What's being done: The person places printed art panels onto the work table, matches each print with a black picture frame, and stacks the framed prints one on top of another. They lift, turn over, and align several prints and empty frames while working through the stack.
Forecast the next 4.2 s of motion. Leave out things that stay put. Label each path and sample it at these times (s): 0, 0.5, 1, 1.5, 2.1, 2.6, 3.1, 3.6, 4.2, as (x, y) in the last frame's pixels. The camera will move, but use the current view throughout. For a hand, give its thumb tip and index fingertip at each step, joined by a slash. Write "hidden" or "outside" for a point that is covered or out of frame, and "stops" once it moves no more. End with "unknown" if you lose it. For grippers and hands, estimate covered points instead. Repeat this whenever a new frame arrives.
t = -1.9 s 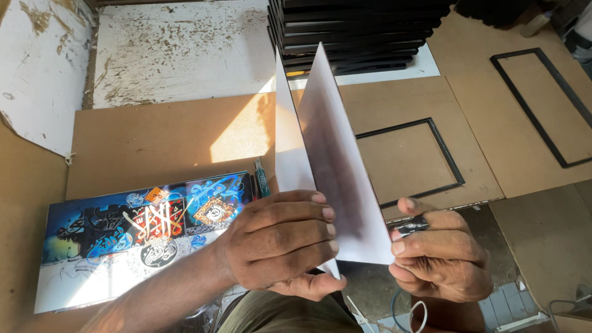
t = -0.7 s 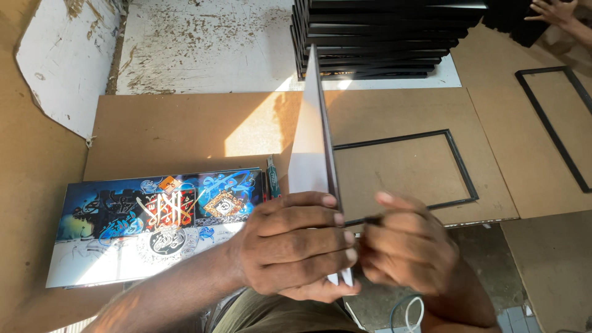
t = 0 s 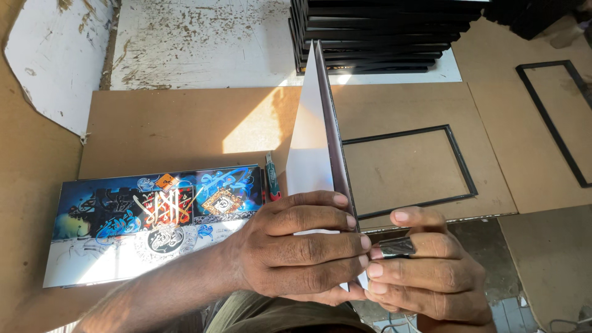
multicolored checkered calligraphy print: (337, 157) (343, 153) (330, 149) (338, 182) (344, 174) (339, 172) (335, 171) (338, 169) (341, 168)
purple and white print with large red-ringed black medallion: (312, 153) (319, 151) (309, 145) (330, 208) (323, 178) (317, 177) (308, 177) (315, 174) (307, 171)
left hand: (365, 288)/(364, 264) (370, 284)/(365, 270) (355, 286)/(349, 262) (368, 141)/(365, 106) (340, 54)/(328, 45) (326, 52)/(322, 47) (305, 51)/(309, 48) (316, 43)/(310, 56) (302, 43)/(296, 53)
right hand: (377, 298)/(381, 293) (372, 285)/(390, 302) (378, 213)/(381, 204) (345, 45)/(337, 33) (342, 33)/(335, 31) (334, 30)/(330, 31) (338, 27)/(334, 28) (329, 33)/(323, 35) (341, 28)/(334, 34)

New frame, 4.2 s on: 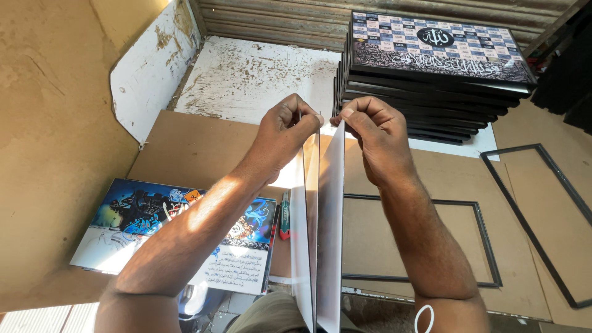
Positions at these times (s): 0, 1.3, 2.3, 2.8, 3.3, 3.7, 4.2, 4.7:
multicolored checkered calligraphy print: (331, 227) (439, 245) (447, 256) (399, 249) (404, 244) (406, 240) (409, 235) (404, 236)
white and purple print with gold letters and orange band: (313, 217) (184, 240) (270, 246) stops
purple and white print with large red-ringed black medallion: (302, 222) (73, 228) hidden hidden hidden hidden hidden hidden
black rectangular picture frame: (407, 240) (407, 240) (407, 240) (407, 240) (445, 231) (446, 228) (447, 225) (436, 227)
left hand: (317, 118)/(312, 123) (146, 260)/(140, 248) (348, 262)/(350, 250) (322, 261)/(316, 246) (328, 263)/(327, 244) (335, 260)/(329, 240) (340, 256)/(327, 235) (333, 271)/(325, 262)
right hand: (351, 112)/(344, 115) (410, 301)/(417, 298) (458, 313)/(452, 285) (503, 288)/(501, 276) (495, 266)/(499, 252) (496, 264)/(497, 248) (496, 263)/(499, 247) (488, 278)/(490, 275)

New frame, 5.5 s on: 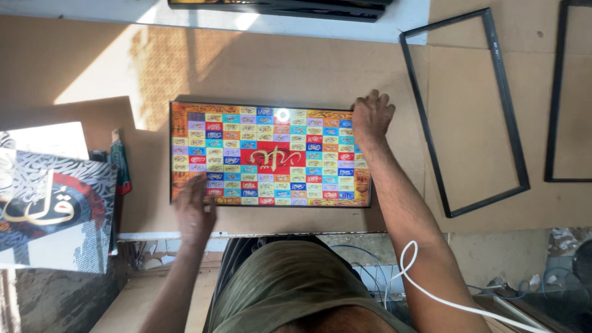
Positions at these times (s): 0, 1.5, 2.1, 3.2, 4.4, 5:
multicolored checkered calligraphy print: (270, 155) outside outside outside hidden hidden
white and purple print with gold letters and orange band: (28, 205) (28, 205) (28, 205) outside (18, 216) (171, 206)
black rectangular picture frame: (270, 155) outside outside outside hidden hidden
black rectangular picture frame: (464, 111) (464, 111) (464, 111) (388, 152) (259, 166) (259, 166)
left hand: (216, 201)/(207, 178) outside outside (118, 235)/(70, 227) outside (78, 242)/(71, 217)
right hand: (348, 105)/(350, 102) (496, 71)/(503, 47) outside (339, 191)/(345, 182) (169, 230)/(184, 207) (305, 216)/(312, 192)

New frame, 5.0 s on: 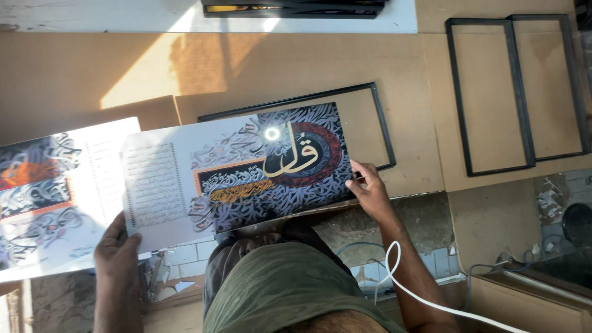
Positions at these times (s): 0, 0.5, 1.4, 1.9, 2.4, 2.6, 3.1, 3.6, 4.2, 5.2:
white and purple print with gold letters and orange band: (236, 178) (295, 147) (298, 145) (291, 145) (291, 144) (291, 145) (290, 148) (291, 143) outside outside
black rectangular picture frame: (296, 143) (295, 145) (300, 144) (293, 144) (293, 142) (293, 142) (293, 145) (294, 140) outside outside
left hand: (137, 235)/(126, 214) (220, 200)/(210, 177) (222, 207)/(211, 198) (238, 188)/(223, 171) (297, 194)/(288, 172) (297, 194)/(288, 173) (231, 191)/(198, 186) (188, 188)/(183, 186) outside outside
right hand: (346, 182)/(348, 159) (383, 149)/(386, 127) (385, 162)/(388, 153) (371, 144)/(380, 131) (332, 102)/(331, 90) (305, 117)/(306, 94) (362, 153)/(383, 135) (401, 163)/(396, 156) outside (460, 4)/(475, 8)

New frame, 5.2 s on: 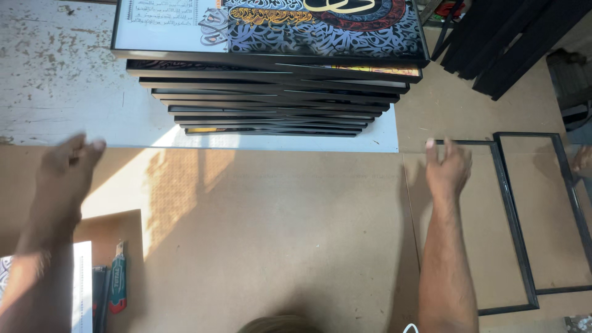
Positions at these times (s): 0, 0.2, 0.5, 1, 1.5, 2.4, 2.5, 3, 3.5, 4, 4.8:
purple and white print with large red-ringed black medallion: (79, 287) (20, 316) outside outside outside (274, 295) (291, 293) (301, 290) (297, 287) (292, 277) (277, 279)
black rectangular picture frame: (481, 225) (482, 227) (426, 257) (298, 271) (284, 285) (284, 285) (284, 285) (296, 280) (294, 279) (292, 271) (276, 271)
left hand: (101, 152)/(84, 146) (118, 291)/(58, 283) outside/(59, 329) (168, 329)/(132, 311) outside (181, 304)/(173, 278) (197, 299)/(188, 274) (210, 303)/(198, 280) (216, 300)/(199, 277) (205, 320)/(196, 299) (267, 318)/(252, 280)
right hand: (431, 146)/(448, 149) (426, 241)/(449, 239) (387, 289)/(390, 283) (318, 319)/(316, 308) (153, 327)/(165, 298) (373, 306)/(380, 283) (382, 299)/(389, 277) (386, 290)/(392, 265) (385, 289)/(392, 264) (389, 296)/(395, 285) (360, 216)/(359, 208)

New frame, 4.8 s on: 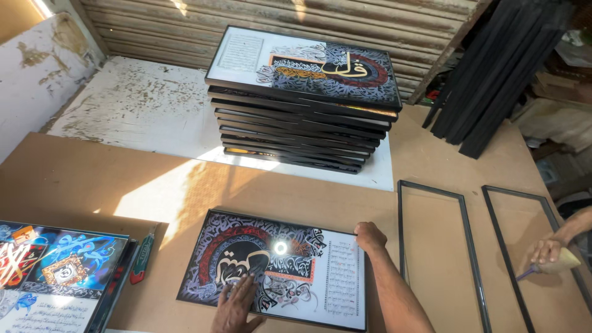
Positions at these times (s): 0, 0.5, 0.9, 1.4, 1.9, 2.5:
purple and white print with large red-ringed black medallion: (278, 270) (277, 269) (276, 268) (277, 266) (311, 82) (305, 68)
black rectangular picture frame: (278, 270) (277, 269) (275, 268) (276, 264) (310, 80) (305, 67)
left hand: (262, 317)/(254, 279) (269, 321)/(261, 283) (223, 303)/(198, 273) (179, 278)/(184, 270) (185, 90)/(190, 83) (212, 65)/(214, 65)
right hand: (356, 236)/(356, 230) (296, 244)/(297, 224) (332, 282)/(352, 264) (371, 316)/(371, 308) (437, 163)/(439, 150) (407, 108)/(404, 104)

